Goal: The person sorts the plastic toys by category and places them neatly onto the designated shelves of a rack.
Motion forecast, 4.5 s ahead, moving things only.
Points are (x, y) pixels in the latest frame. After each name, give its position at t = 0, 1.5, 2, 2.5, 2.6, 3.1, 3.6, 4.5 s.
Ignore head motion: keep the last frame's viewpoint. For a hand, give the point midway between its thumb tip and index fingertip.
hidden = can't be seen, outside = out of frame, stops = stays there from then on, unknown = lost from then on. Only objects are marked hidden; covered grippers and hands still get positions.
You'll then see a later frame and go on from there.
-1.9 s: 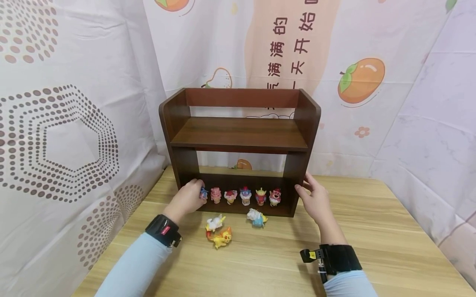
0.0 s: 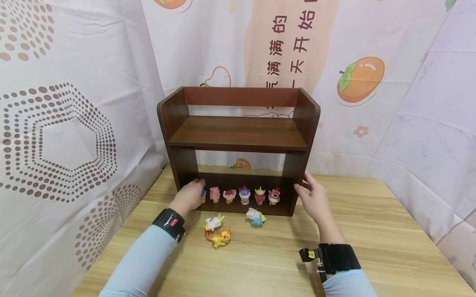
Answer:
left hand: (207, 195) (207, 188) (212, 186) (216, 190) (217, 191) (222, 199) (226, 207) (222, 222)

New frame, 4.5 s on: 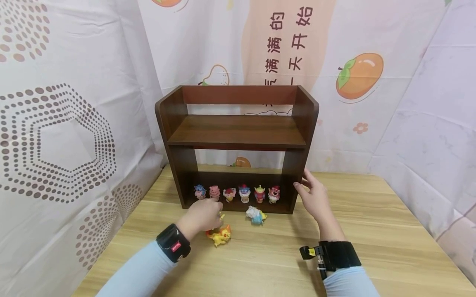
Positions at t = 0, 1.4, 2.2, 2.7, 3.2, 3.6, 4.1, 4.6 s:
Pikachu figurine in white and yellow hood: (221, 219) (221, 220) (220, 217) (221, 211) (225, 205) (228, 200) (231, 194) (235, 186)
left hand: (222, 221) (221, 223) (221, 221) (223, 216) (231, 209) (235, 205) (237, 199) (242, 190)

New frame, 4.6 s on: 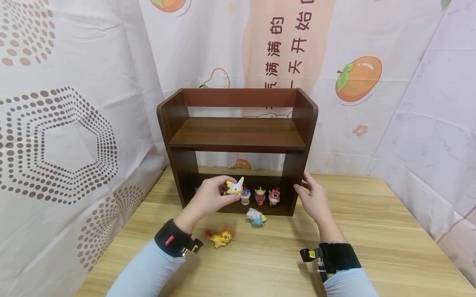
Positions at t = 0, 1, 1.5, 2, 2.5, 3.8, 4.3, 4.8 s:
Pikachu figurine in white and yellow hood: (235, 187) (251, 165) (255, 156) (259, 141) (263, 132) (275, 127) stops
left hand: (242, 192) (258, 170) (262, 159) (265, 144) (270, 133) (281, 126) (283, 126) (283, 122)

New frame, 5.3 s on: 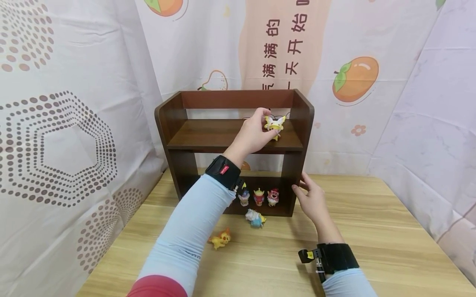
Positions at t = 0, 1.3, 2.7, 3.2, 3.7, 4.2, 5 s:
left hand: (279, 122) (278, 121) (266, 153) (262, 180) (259, 198) (258, 208) (260, 217)

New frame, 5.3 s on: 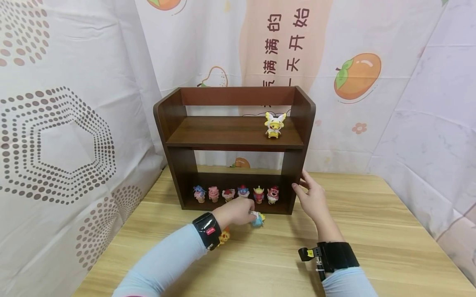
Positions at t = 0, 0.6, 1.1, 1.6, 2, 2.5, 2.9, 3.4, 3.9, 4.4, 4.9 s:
Pikachu figurine in pale blue hood and cape: (257, 219) (258, 223) (259, 225) (259, 225) (260, 225) (257, 218) (257, 211) (253, 202) (251, 193) (249, 184) (246, 174)
left hand: (258, 217) (258, 220) (260, 222) (258, 223) (261, 223) (261, 215) (261, 209) (258, 200) (254, 191) (251, 182) (247, 170)

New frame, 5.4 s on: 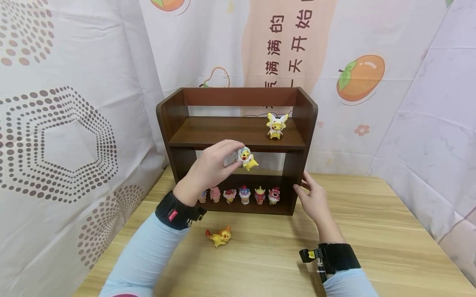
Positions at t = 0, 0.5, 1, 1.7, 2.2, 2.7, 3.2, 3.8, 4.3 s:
Pikachu figurine in pale blue hood and cape: (246, 158) (241, 143) (237, 132) (239, 128) stops
left hand: (247, 155) (241, 140) (238, 128) (241, 122) (243, 122) (247, 122) (246, 121) (245, 120) (243, 118)

